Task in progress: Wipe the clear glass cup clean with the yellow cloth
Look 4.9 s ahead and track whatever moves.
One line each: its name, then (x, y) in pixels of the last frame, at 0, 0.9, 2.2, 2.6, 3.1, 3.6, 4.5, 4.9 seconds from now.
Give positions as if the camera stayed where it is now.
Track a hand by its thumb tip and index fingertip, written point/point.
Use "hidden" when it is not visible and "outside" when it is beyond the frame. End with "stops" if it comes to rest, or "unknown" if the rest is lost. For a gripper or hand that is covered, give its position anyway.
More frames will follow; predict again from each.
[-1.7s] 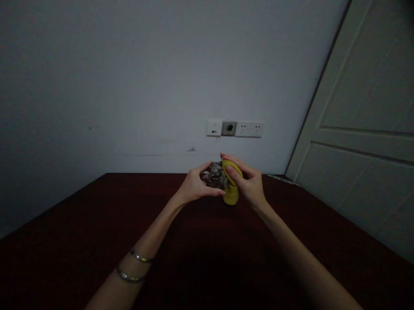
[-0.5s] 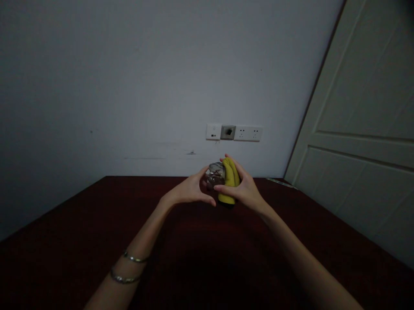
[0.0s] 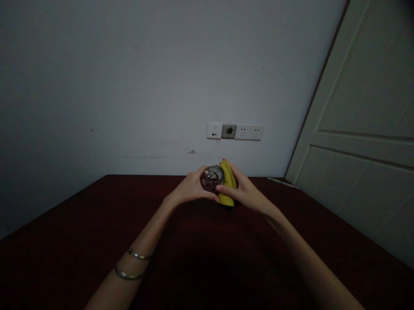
left hand: (220, 202)/(217, 173) (224, 204)/(219, 169) (216, 194)/(214, 166) (218, 192)/(214, 164) (218, 193)/(214, 163) (221, 194)/(216, 164) (219, 193)/(218, 168) (220, 190)/(217, 168)
right hand: (217, 186)/(220, 159) (223, 175)/(216, 166) (211, 177)/(203, 169) (214, 172)/(207, 163) (214, 172)/(207, 162) (218, 167)/(212, 158) (217, 170)/(212, 161) (216, 171)/(211, 163)

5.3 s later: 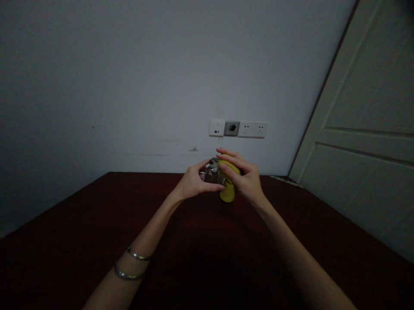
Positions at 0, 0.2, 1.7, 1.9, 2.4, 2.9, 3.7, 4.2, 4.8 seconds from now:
clear glass cup: (212, 172) (209, 174) (215, 167) (216, 168) (218, 173) (214, 171) (220, 176) (209, 167) (211, 169)
yellow cloth: (229, 181) (227, 175) (239, 192) (240, 191) (241, 197) (238, 198) (236, 179) (223, 173) (225, 175)
left hand: (225, 189)/(221, 165) (223, 187)/(220, 164) (223, 179)/(219, 172) (225, 180)/(221, 174) (216, 200)/(213, 156) (221, 195)/(219, 162) (232, 196)/(224, 161) (224, 184)/(215, 155) (224, 186)/(215, 155)
right hand: (220, 166)/(215, 157) (217, 170)/(211, 161) (217, 191)/(220, 152) (216, 191)/(217, 156) (217, 187)/(217, 162) (216, 184)/(218, 158) (228, 157)/(230, 158) (223, 165)/(217, 154) (221, 167)/(217, 157)

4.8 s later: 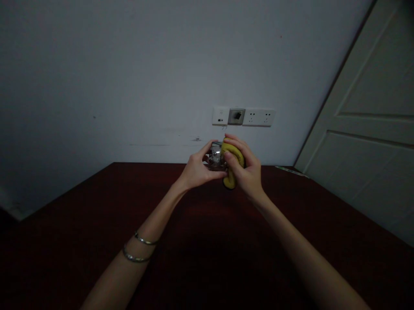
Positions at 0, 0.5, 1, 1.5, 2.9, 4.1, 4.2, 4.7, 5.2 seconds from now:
clear glass cup: (215, 157) (212, 164) (212, 164) (210, 158) (215, 156) (213, 159) (216, 160) (211, 159) (211, 159)
yellow cloth: (231, 163) (222, 160) (223, 161) (225, 159) (233, 161) (232, 159) (235, 166) (225, 158) (228, 160)
left hand: (229, 174)/(220, 142) (223, 176)/(224, 149) (222, 175)/(222, 151) (224, 172)/(222, 151) (229, 173)/(222, 148) (225, 175)/(222, 145) (226, 177)/(222, 146) (223, 173)/(221, 150) (225, 173)/(221, 150)
right hand: (226, 154)/(223, 143) (218, 167)/(212, 155) (219, 166)/(212, 158) (220, 164)/(213, 154) (229, 156)/(224, 146) (224, 158)/(218, 149) (226, 154)/(221, 146) (220, 163)/(212, 154) (221, 160)/(215, 151)

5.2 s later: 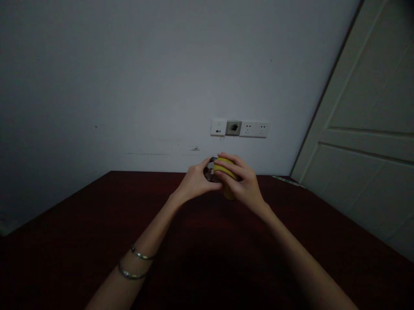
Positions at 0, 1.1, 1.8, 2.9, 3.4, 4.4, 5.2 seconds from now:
clear glass cup: (210, 171) (217, 168) (219, 172) (217, 176) (215, 173) stops
yellow cloth: (225, 173) (240, 196) (242, 197) (236, 189) (232, 179) stops
left hand: (223, 185)/(219, 163) (225, 179)/(223, 170) (218, 198)/(213, 154) (227, 200)/(219, 164) (227, 193)/(217, 161) (223, 192)/(220, 158) (224, 192)/(220, 156)
right hand: (219, 172)/(213, 164) (219, 194)/(222, 153) (218, 188)/(221, 161) (234, 163)/(239, 160) (227, 169)/(232, 167) (223, 173)/(224, 165) (224, 170)/(222, 168)

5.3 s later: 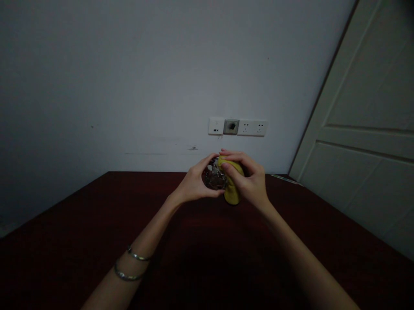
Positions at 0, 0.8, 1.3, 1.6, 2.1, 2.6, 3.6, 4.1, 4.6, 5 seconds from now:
yellow cloth: (232, 180) (218, 175) (226, 176) (229, 178) (231, 179) (236, 184) (225, 176) (219, 174) (234, 181) (227, 175)
left hand: (223, 192)/(219, 154) (220, 188)/(218, 157) (224, 190)/(218, 157) (225, 186)/(216, 158) (227, 189)/(216, 160) (228, 197)/(222, 166) (225, 189)/(216, 164) (226, 189)/(217, 162) (228, 196)/(221, 166) (224, 183)/(219, 167)
right hand: (224, 166)/(221, 163) (213, 179)/(207, 175) (221, 173)/(218, 168) (220, 172)/(217, 167) (223, 170)/(220, 166) (227, 170)/(224, 166) (220, 182)/(215, 176) (218, 180)/(210, 176) (230, 172)/(220, 158) (213, 198)/(218, 151)

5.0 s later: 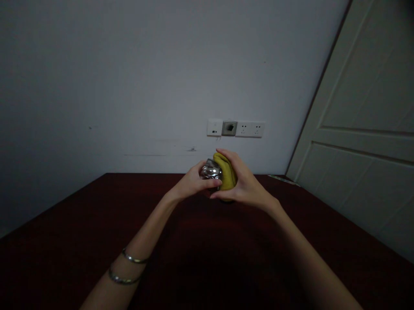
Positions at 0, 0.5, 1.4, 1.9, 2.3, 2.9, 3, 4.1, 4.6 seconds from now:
left hand: (222, 183)/(218, 167) (221, 182)/(218, 170) (224, 198)/(207, 147) (221, 192)/(214, 159) (220, 186)/(209, 158) (221, 183)/(212, 160) (221, 181)/(211, 159) (223, 191)/(214, 159) (224, 197)/(219, 163)
right hand: (211, 198)/(216, 151) (209, 195)/(215, 153) (213, 175)/(220, 150) (213, 171)/(218, 153) (223, 162)/(217, 151) (225, 166)/(213, 157) (224, 168)/(211, 160) (225, 166)/(213, 160) (223, 177)/(206, 170)

